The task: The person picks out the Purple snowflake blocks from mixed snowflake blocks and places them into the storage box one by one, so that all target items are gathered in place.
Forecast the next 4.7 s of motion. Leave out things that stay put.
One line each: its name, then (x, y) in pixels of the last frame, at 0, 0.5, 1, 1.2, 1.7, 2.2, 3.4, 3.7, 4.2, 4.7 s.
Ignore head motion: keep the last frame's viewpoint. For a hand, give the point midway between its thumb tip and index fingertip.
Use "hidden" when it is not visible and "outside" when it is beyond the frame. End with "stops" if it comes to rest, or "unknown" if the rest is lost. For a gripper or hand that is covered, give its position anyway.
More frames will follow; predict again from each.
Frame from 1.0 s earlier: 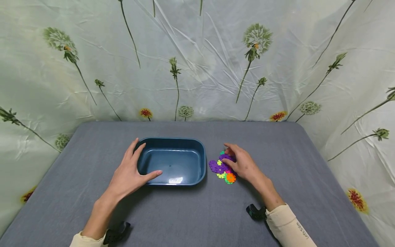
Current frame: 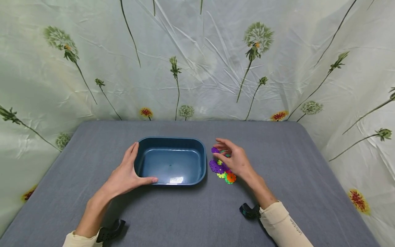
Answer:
purple snowflake block: (215, 150) (208, 148) (202, 148) (200, 147) (195, 148) (191, 152) (191, 156) stops
right hand: (213, 148) (206, 146) (198, 146) (197, 146) (191, 146) (187, 148) (193, 150) (197, 150) (204, 150) (210, 153)

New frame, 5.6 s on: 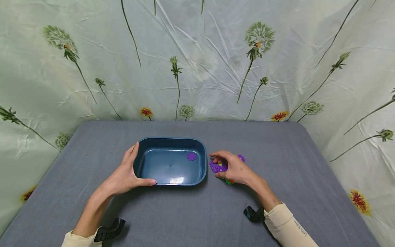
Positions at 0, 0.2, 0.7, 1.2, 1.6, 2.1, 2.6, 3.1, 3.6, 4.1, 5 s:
purple snowflake block: (215, 168) (215, 168) (216, 166) (215, 159) (214, 154) (207, 150) (201, 151) (197, 155) (194, 159) (193, 164) (193, 164)
right hand: (211, 167) (211, 167) (211, 163) (212, 156) (210, 152) (203, 149) (197, 150) (193, 152) (189, 157) (190, 158) (204, 152)

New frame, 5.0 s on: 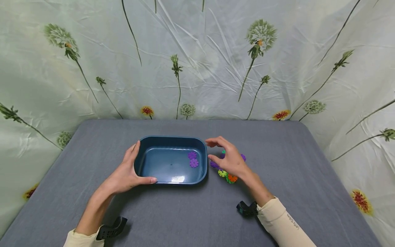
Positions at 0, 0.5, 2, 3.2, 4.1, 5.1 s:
purple snowflake block: hidden hidden (222, 166) (219, 154) (210, 151) (199, 159)
right hand: (205, 151) (210, 155) (217, 164) (216, 150) (207, 147) (195, 158)

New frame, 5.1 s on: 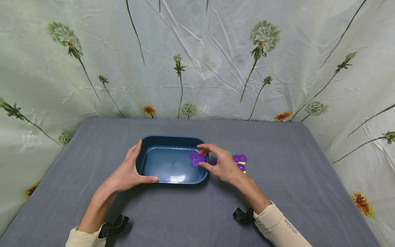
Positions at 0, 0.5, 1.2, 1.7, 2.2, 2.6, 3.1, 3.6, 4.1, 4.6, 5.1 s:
purple snowflake block: (201, 158) (197, 164) (197, 174) stops
purple snowflake block: (214, 163) (214, 163) (214, 163) (214, 163) (214, 163) (214, 163) (216, 163) (215, 162) (215, 159) (216, 154) (212, 149)
right hand: (196, 157) (192, 161) (194, 161) (204, 155) (210, 154) (211, 157) (211, 160) (211, 158) (213, 153) (214, 149) (211, 145)

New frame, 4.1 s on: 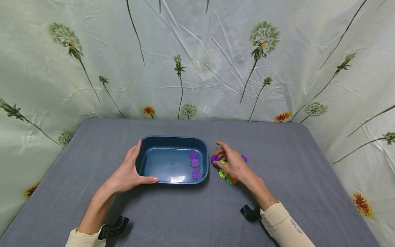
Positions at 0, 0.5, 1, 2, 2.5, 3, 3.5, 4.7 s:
purple snowflake block: (215, 159) (216, 154) (212, 150) (200, 147) (196, 149) (192, 150) (189, 151) (185, 156)
right hand: (213, 153) (214, 149) (211, 145) (198, 144) (193, 144) (189, 145) (185, 147) (191, 148)

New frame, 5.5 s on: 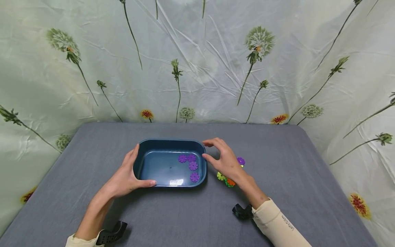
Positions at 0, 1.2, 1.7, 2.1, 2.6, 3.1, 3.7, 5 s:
purple snowflake block: (226, 161) (226, 161) (226, 161) (227, 161) (227, 161) (224, 162) (218, 159) (200, 151)
right hand: (200, 150) (221, 158) (222, 160) (222, 160) (221, 159) (221, 159) (218, 156) (199, 151)

